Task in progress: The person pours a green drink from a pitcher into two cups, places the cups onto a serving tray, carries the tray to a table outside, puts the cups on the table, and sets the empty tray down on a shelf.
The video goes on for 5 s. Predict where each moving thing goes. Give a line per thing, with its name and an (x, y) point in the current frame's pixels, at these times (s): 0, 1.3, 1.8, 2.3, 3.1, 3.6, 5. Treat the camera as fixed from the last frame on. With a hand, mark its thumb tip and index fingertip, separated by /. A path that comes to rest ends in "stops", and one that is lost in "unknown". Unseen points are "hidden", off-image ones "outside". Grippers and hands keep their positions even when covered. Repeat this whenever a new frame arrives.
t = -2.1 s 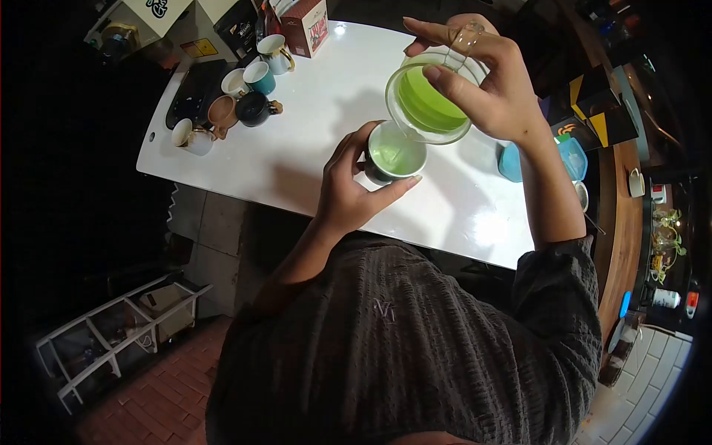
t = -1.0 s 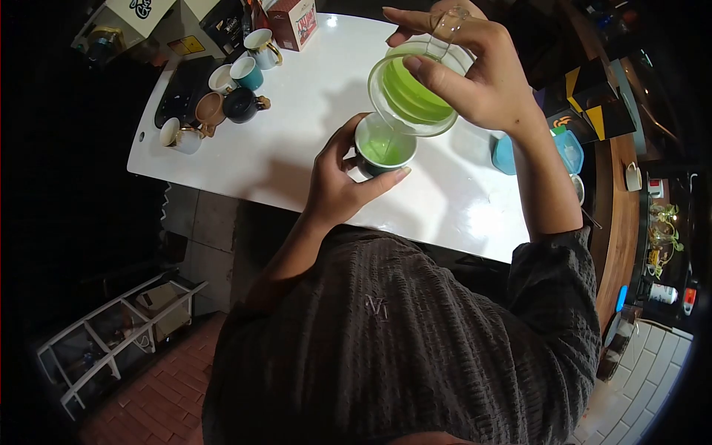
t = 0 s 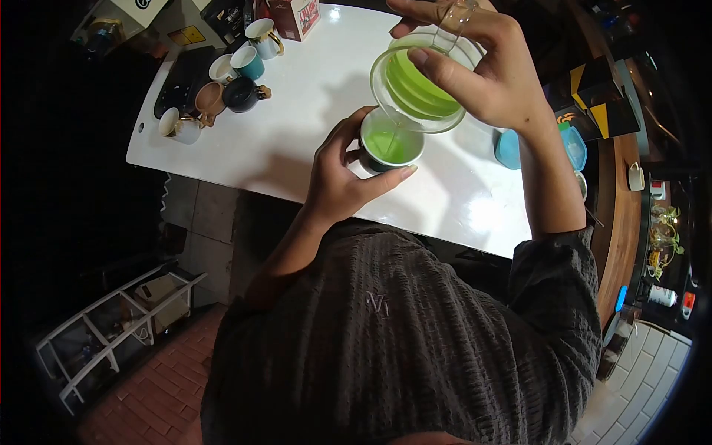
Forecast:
clear glass pitcher: (425, 80) (432, 84) (433, 84) (440, 86) (455, 87) (458, 87) (430, 95)
teal cup with white interior: hidden (398, 143) (399, 145) (404, 146) (413, 148) (414, 147) (332, 132)
right hand: (425, 64)/(409, 24) (433, 70)/(414, 31) (435, 68)/(419, 28) (448, 75)/(426, 31) (464, 79)/(443, 33) (465, 76)/(448, 33) (461, 62)/(446, 55)

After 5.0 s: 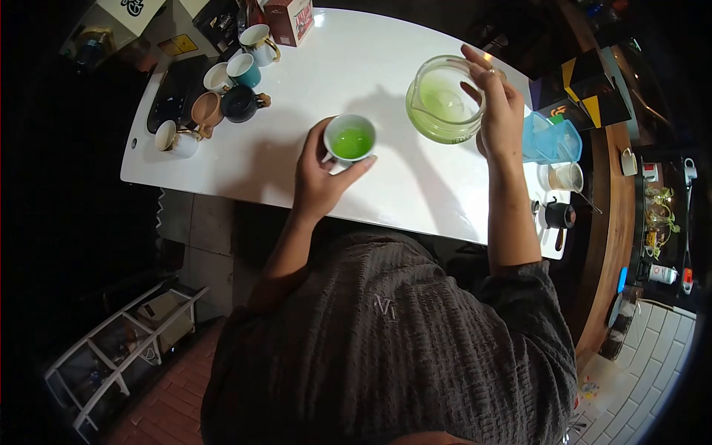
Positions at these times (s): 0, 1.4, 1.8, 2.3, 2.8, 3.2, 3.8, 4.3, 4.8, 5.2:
clear glass pitcher: (445, 101) (435, 135) (478, 149) (485, 89) (438, 48) (405, 52) (391, 56) (402, 68) (412, 78) (421, 83)
teal cup with white interior: (349, 140) (268, 139) stops
teal cup with white interior: (244, 70) (241, 67) (252, 64) (328, 63) (364, 133) (359, 143) (357, 145) (371, 154) (374, 156) (379, 158)
left hand: (370, 163)/(343, 122) (249, 77)/(222, 71) (263, 75)/(239, 61) (335, 100)/(299, 57) (378, 161)/(350, 104) (377, 170)/(343, 111) (380, 174)/(340, 110) (388, 184)/(350, 115) (393, 186)/(354, 114) unknown
right hand: (476, 70)/(458, 60) (472, 115)/(457, 103) (515, 137)/(499, 125) (518, 68)/(505, 51) (450, 15)/outside (412, 35)/outside (401, 47)/outside (409, 58)/outside (422, 72)/outside (431, 78)/outside

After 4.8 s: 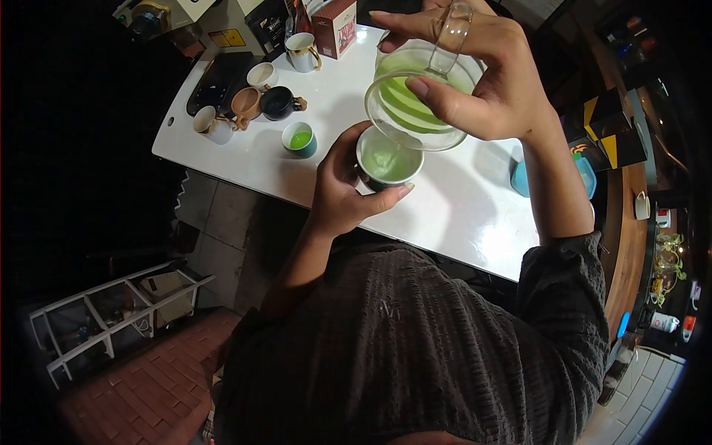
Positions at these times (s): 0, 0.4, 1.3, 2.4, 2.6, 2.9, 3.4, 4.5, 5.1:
clear glass pitcher: (423, 92) (430, 97) (438, 106) (456, 104) (461, 103) (466, 102) (464, 102) (464, 111) (472, 115)
teal cup with white interior: (389, 157) (393, 159) (402, 163) (411, 157) (412, 154) (418, 155) (418, 157) (415, 159) (420, 163)
right hand: (431, 88)/(390, 21) (438, 94)/(397, 27) (441, 101)/(407, 39) (460, 103)/(429, 39) (461, 102)/(435, 41) (463, 101)/(441, 41) (462, 104)/(437, 40) (464, 112)/(437, 45) (469, 121)/(442, 51)

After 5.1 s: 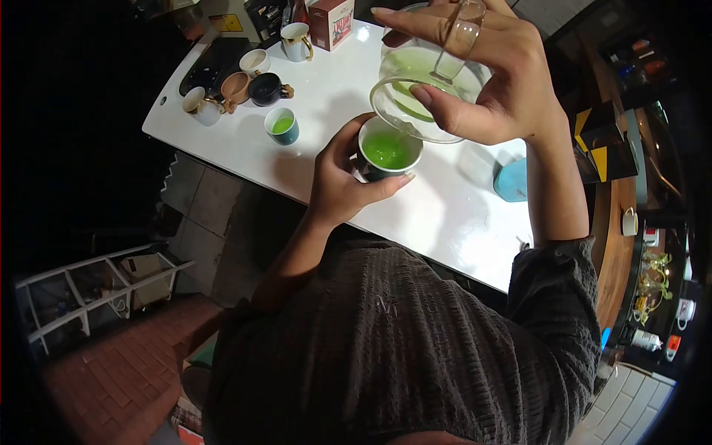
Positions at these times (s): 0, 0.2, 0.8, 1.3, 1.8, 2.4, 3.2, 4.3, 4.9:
clear glass pitcher: (431, 86) (436, 90) (379, 77) (296, 86) (275, 97) (269, 96) (294, 66) (272, 68) (299, 60)
teal cup with white interior: (389, 147) (392, 150) (326, 161) (211, 167) (191, 179) (199, 172) (210, 161) (312, 133) (276, 135)
left hand: (403, 178)/(382, 119) (407, 181)/(387, 124) (349, 185)/(313, 135) (227, 186)/(202, 147) (205, 195)/(184, 160) unknown
right hand: (426, 91)/(402, 24) (433, 98)/(407, 33) (390, 33)/(373, 31) (291, 73)/(300, 59) (267, 98)/(263, 73) (263, 100)/(257, 75) (290, 45)/(294, 29) (283, 95)/(246, 47) (300, 40)/(297, 17)

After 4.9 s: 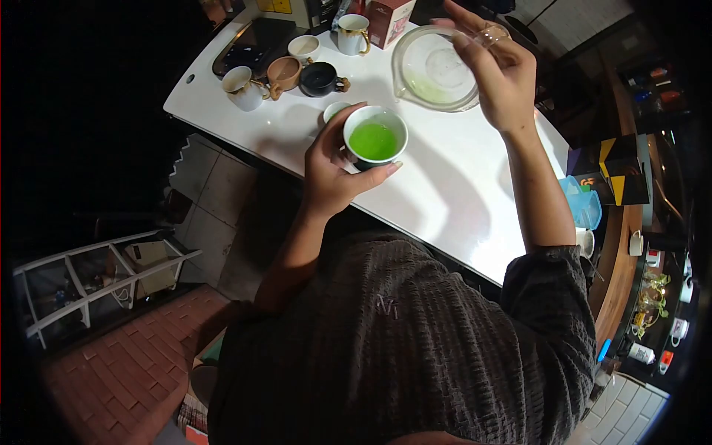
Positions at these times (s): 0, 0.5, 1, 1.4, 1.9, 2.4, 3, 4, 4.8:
clear glass pitcher: (437, 69) (358, 82) (342, 83) (371, 76) (500, 159) (517, 204) (520, 219) (530, 224) (530, 224)
teal cup with white interior: (375, 137) (248, 149) (240, 145) (260, 140) (381, 134) (420, 126) (417, 117) (411, 117) (397, 107)
left hand: (392, 168)/(365, 109) (276, 165)/(240, 126) (264, 160)/(232, 123) (285, 158)/(252, 117) (392, 160)/(372, 113) (428, 143)/(414, 112) (426, 132)/(407, 103) (356, 152)/(358, 155) (232, 154)/(233, 153)
right hand: (450, 50)/(440, 22) (345, 89)/(340, 58) (330, 108)/(311, 83) (360, 94)/(354, 63) (526, 152)/(523, 146) (545, 205)/(538, 200) (546, 222)/(540, 215) (510, 234)/(513, 235) (384, 123)/(408, 115)

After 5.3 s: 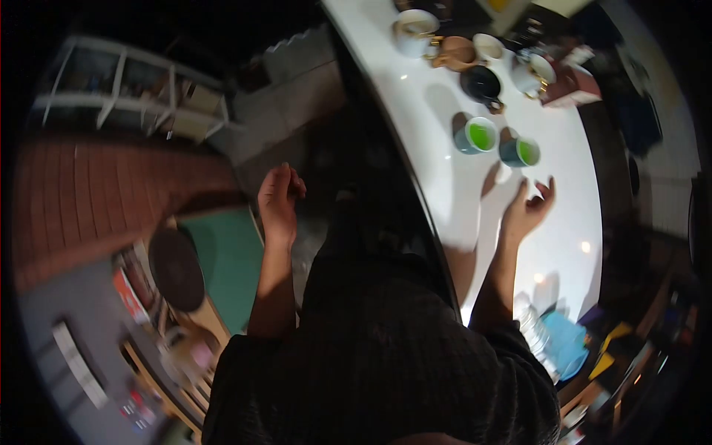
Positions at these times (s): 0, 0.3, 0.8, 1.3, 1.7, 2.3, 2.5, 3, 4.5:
round dark serving tray: (177, 268) (177, 268) (177, 268) (178, 272) (171, 275) (173, 265) (225, 265) (402, 270) (457, 249)
left hand: (280, 166)/(291, 172) (209, 272)/(227, 282) (175, 359)/(178, 352) (169, 358)/(168, 362) (163, 349)/(170, 353) (161, 311)/(161, 306) (187, 289)/(183, 274) (323, 262)/(316, 234) (368, 242)/(371, 229)
right hand: (522, 179)/(548, 177) (449, 181)/(449, 173) (195, 266)/(198, 259) (190, 252)/(193, 225) (178, 251)/(181, 247) (209, 241)/(203, 239) (296, 280)/(287, 265) (456, 319)/(467, 302) (503, 158)/(536, 148)

